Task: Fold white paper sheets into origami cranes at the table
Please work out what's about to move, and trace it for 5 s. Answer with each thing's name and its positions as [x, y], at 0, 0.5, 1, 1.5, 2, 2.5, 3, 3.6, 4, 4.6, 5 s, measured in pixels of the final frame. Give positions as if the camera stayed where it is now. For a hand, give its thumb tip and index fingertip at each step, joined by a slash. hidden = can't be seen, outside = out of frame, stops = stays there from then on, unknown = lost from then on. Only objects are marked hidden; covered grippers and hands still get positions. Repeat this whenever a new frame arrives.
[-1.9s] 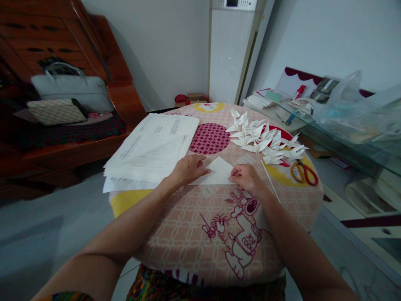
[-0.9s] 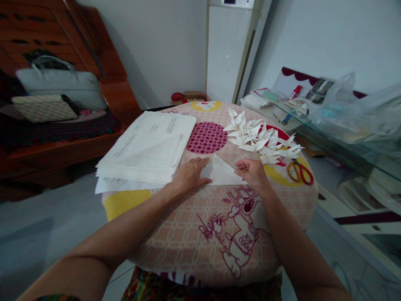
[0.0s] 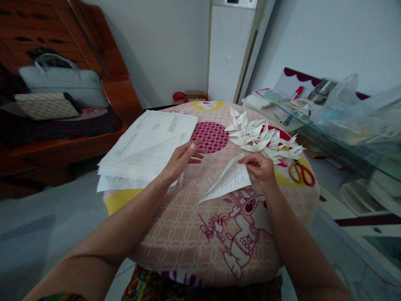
square white paper sheet: [229, 179] [229, 180] [222, 188] [222, 185] [212, 176] [222, 180] [221, 178] [223, 173] stops
left hand: [196, 144]/[203, 143] [230, 197]/[237, 162] [214, 174]/[233, 171] [214, 180]/[222, 179] unknown
right hand: [243, 164]/[243, 165] [234, 169]/[233, 169] [224, 172]/[222, 172] [230, 170]/[228, 172] [234, 177]/[225, 170] unknown

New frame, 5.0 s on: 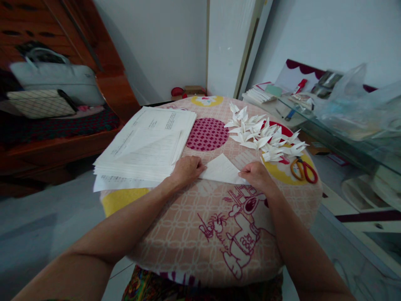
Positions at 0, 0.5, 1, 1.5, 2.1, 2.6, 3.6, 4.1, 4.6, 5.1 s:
left hand: [203, 166]/[199, 168] [204, 166]/[199, 168] [208, 167]/[217, 166] [211, 177]/[224, 177] [210, 177]/[224, 178] [211, 177]/[224, 178] [201, 181]/[211, 184] [184, 179]/[192, 184] [178, 176]/[182, 183] [209, 173]/[209, 158]
right hand: [240, 174]/[244, 180] [240, 174]/[243, 180] [240, 174]/[242, 179] [248, 173]/[249, 176] [230, 180]/[227, 181] [245, 185]/[244, 186] [234, 181]/[233, 181] [234, 182]/[234, 181] [254, 186]/[252, 186] [239, 168]/[234, 161]

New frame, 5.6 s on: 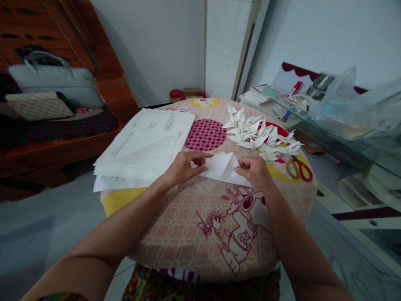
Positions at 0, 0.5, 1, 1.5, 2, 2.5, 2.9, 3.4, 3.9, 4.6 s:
square white paper sheet: [222, 168] [221, 159] [221, 174] [222, 168] [219, 171] stops
left hand: [206, 167]/[211, 156] [200, 167]/[210, 157] [206, 180]/[218, 178] [205, 179]/[204, 182] [203, 168]/[195, 173] [200, 169]/[194, 175] [200, 169]/[195, 177] [200, 169]/[195, 176] [200, 168]/[195, 176] [199, 168]/[202, 157]
right hand: [235, 170]/[237, 172] [246, 161]/[246, 162] [242, 172]/[237, 174] [241, 177]/[241, 178] [236, 170]/[240, 174] [237, 173]/[240, 177] stops

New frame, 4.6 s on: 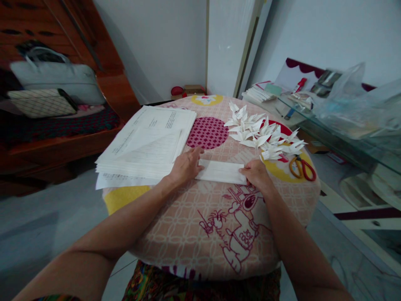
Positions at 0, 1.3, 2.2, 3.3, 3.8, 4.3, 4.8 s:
left hand: [201, 166]/[204, 155] [210, 178]/[223, 178] [211, 179]/[222, 178] [188, 180]/[195, 187] [199, 160]/[201, 154] [214, 166]/[215, 161] [205, 165]/[212, 136]
right hand: [240, 170]/[242, 177] [227, 180]/[225, 182] [245, 180]/[247, 181] [229, 182]/[228, 178] [228, 181]/[229, 179] [232, 167]/[229, 160] [241, 165]/[240, 165]

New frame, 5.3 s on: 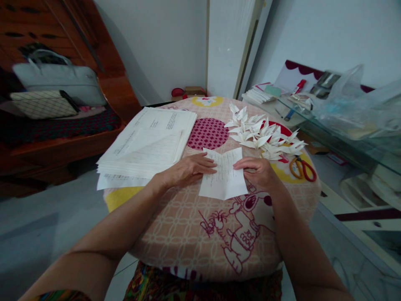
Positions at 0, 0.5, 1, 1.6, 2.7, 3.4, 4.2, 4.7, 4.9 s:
left hand: [205, 175]/[218, 174] [203, 178]/[216, 179] [206, 175]/[207, 178] [203, 165]/[197, 168] [202, 164]/[198, 168] [202, 163]/[198, 168] [209, 174]/[225, 174] stops
right hand: [240, 171]/[235, 171] [243, 179]/[236, 177] unknown

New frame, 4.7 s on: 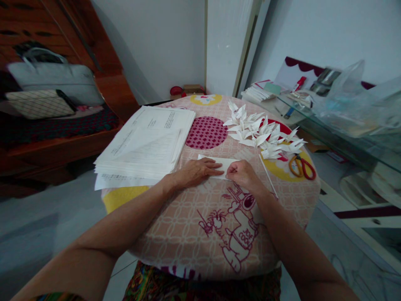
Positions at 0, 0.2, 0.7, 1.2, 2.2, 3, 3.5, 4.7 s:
square white paper sheet: [221, 168] [221, 168] [221, 168] [221, 168] [218, 168] [219, 164] [218, 157] [216, 165]
left hand: [208, 174]/[224, 175] [209, 174]/[223, 174] [209, 174]/[222, 173] [207, 177]/[222, 180] [184, 173]/[190, 179] [202, 160]/[203, 146] [199, 150]/[198, 150] [202, 156]/[203, 150]
right hand: [228, 176]/[226, 176] [225, 176]/[223, 177] [243, 181]/[242, 181] [227, 177]/[226, 175] [227, 178]/[227, 176] [241, 155]/[243, 148] [238, 161]/[241, 161] [242, 162]/[242, 162]

